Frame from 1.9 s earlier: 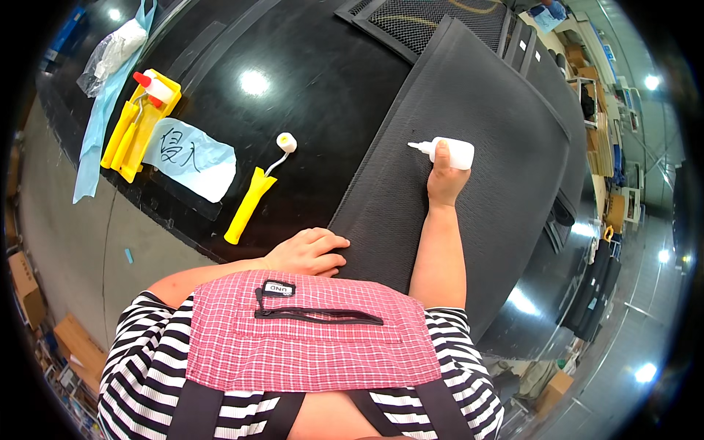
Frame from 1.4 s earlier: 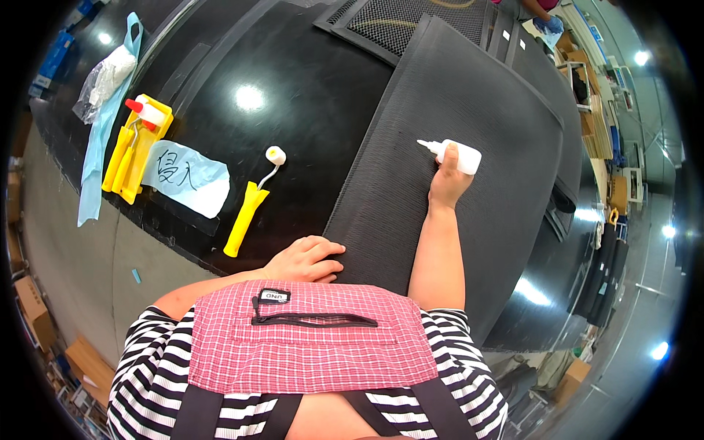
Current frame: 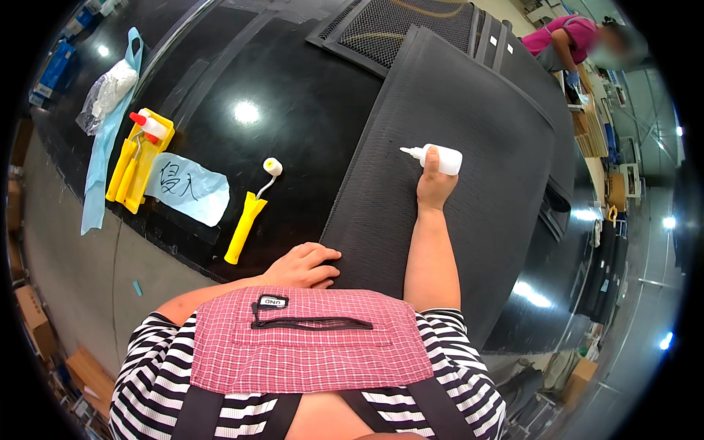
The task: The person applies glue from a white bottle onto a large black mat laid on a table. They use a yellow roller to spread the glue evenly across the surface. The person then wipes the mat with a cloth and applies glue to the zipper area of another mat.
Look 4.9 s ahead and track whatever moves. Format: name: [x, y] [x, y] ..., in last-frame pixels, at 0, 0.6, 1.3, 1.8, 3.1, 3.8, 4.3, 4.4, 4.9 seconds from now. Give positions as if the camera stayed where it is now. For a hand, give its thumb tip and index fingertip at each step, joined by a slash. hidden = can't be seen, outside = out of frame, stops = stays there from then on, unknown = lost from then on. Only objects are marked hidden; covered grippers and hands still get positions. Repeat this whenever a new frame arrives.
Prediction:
right hand: [434, 148]/[428, 151] [430, 149]/[425, 152] [430, 156]/[423, 160] [416, 156]/[413, 159] [436, 142]/[428, 145] [427, 140]/[422, 144] [421, 147]/[416, 151] [425, 146]/[420, 150] [449, 159]/[438, 159]

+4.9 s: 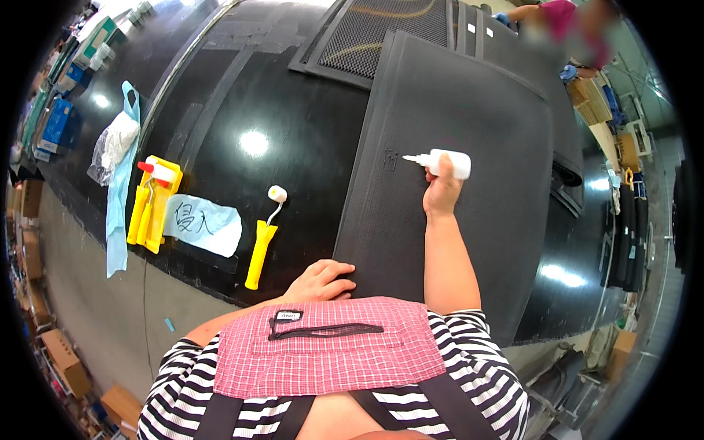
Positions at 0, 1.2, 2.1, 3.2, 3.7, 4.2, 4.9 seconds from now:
white glue bottle: [447, 164] [313, 266] [275, 224] [284, 233] [282, 230] [278, 224] [289, 237]
left hand: [349, 299]/[352, 285] [316, 270]/[320, 255] [287, 234]/[268, 213] [297, 242]/[285, 226] [294, 239]/[279, 222] [289, 234]/[269, 212] [301, 244]/[290, 232]
right hand: [445, 155]/[436, 158] [333, 238]/[326, 282] [498, 240]/[508, 224] [474, 260]/[484, 251] stops

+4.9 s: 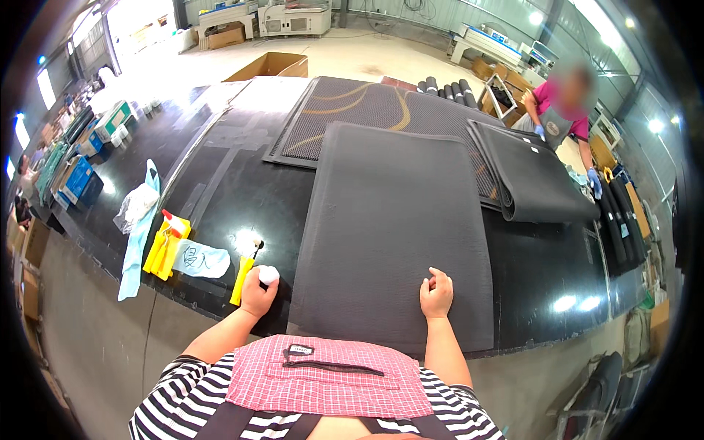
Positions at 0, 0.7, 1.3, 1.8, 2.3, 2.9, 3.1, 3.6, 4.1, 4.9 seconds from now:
white glue bottle: [267, 275] [267, 273] [282, 271] [283, 270] [283, 270] [284, 270] [283, 271] [276, 274] [287, 269] [285, 271]
left hand: [277, 280]/[268, 271] [276, 280]/[267, 269] [284, 278]/[279, 266] [285, 278]/[278, 265] [285, 279]/[277, 263] [285, 280]/[277, 264] [280, 282]/[276, 265] [276, 283]/[272, 268] [284, 282]/[281, 264] [282, 283]/[279, 265]

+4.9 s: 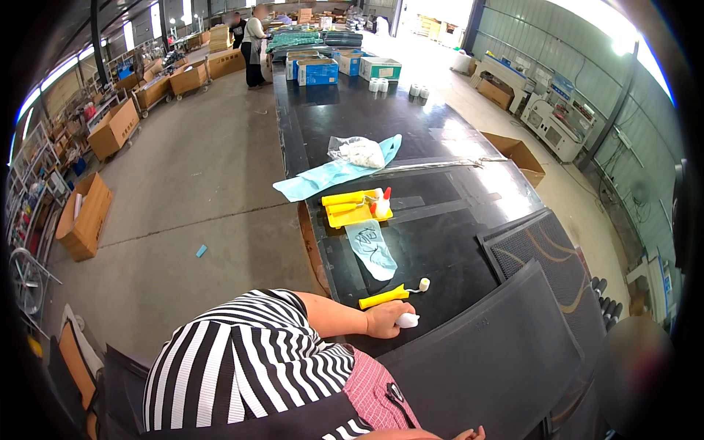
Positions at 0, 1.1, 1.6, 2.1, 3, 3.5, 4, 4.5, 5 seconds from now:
left hand: [398, 326]/[412, 315] [398, 326]/[411, 315] [398, 326]/[411, 315] [400, 327]/[414, 317] [400, 327]/[414, 306] [342, 210]/[344, 209] [341, 156]/[343, 153] [341, 155]/[341, 154] [352, 141]/[353, 138]
right hand: [474, 430]/[480, 427] [476, 430]/[480, 428] [473, 430]/[480, 428] [472, 434]/[480, 431] [461, 420]/[470, 416] [431, 385]/[437, 380] [427, 395]/[432, 389] [425, 397]/[430, 392] [435, 394]/[441, 392]

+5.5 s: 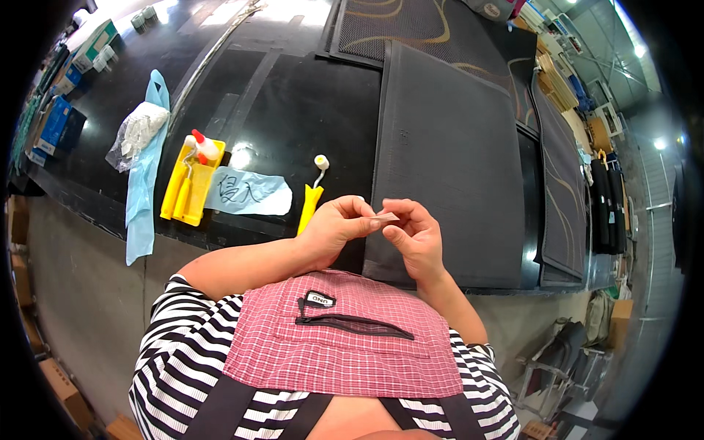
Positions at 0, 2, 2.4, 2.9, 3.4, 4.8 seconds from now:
small yellow-handled roller: [311, 199] [311, 199] [311, 199] [311, 199] [311, 199] [406, 165]
small white label: [385, 218] [400, 136] stops
left hand: [376, 220]/[370, 217] [410, 176]/[404, 165] [409, 177]/[404, 166] [384, 270]/[387, 269] [320, 251]/[312, 245] [369, 265]/[382, 260]
right hand: [385, 229]/[386, 206] [400, 134]/[402, 135] [400, 129]/[408, 124] [420, 201]/[420, 198] [347, 217]/[348, 196] [405, 172]/[410, 156]

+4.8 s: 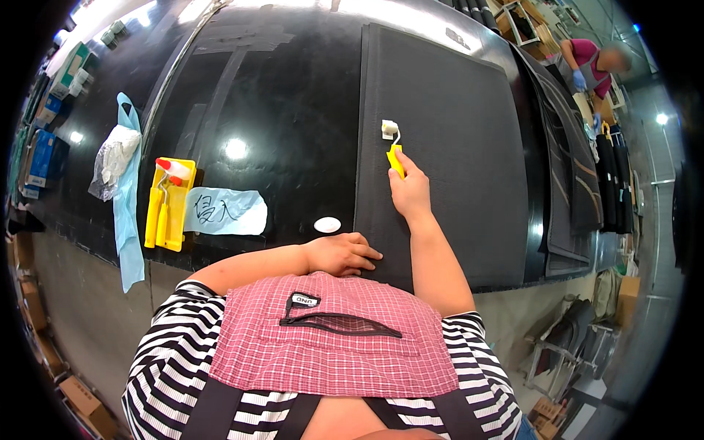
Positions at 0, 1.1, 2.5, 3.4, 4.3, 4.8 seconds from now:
small yellow-handled roller: [396, 161] [399, 156] [400, 174] [399, 147] [399, 168] [398, 172]
right hand: [394, 169]/[399, 151] [400, 167]/[401, 148] [400, 185]/[401, 164] [400, 157]/[400, 138] [398, 179]/[401, 158] [397, 185]/[401, 164]

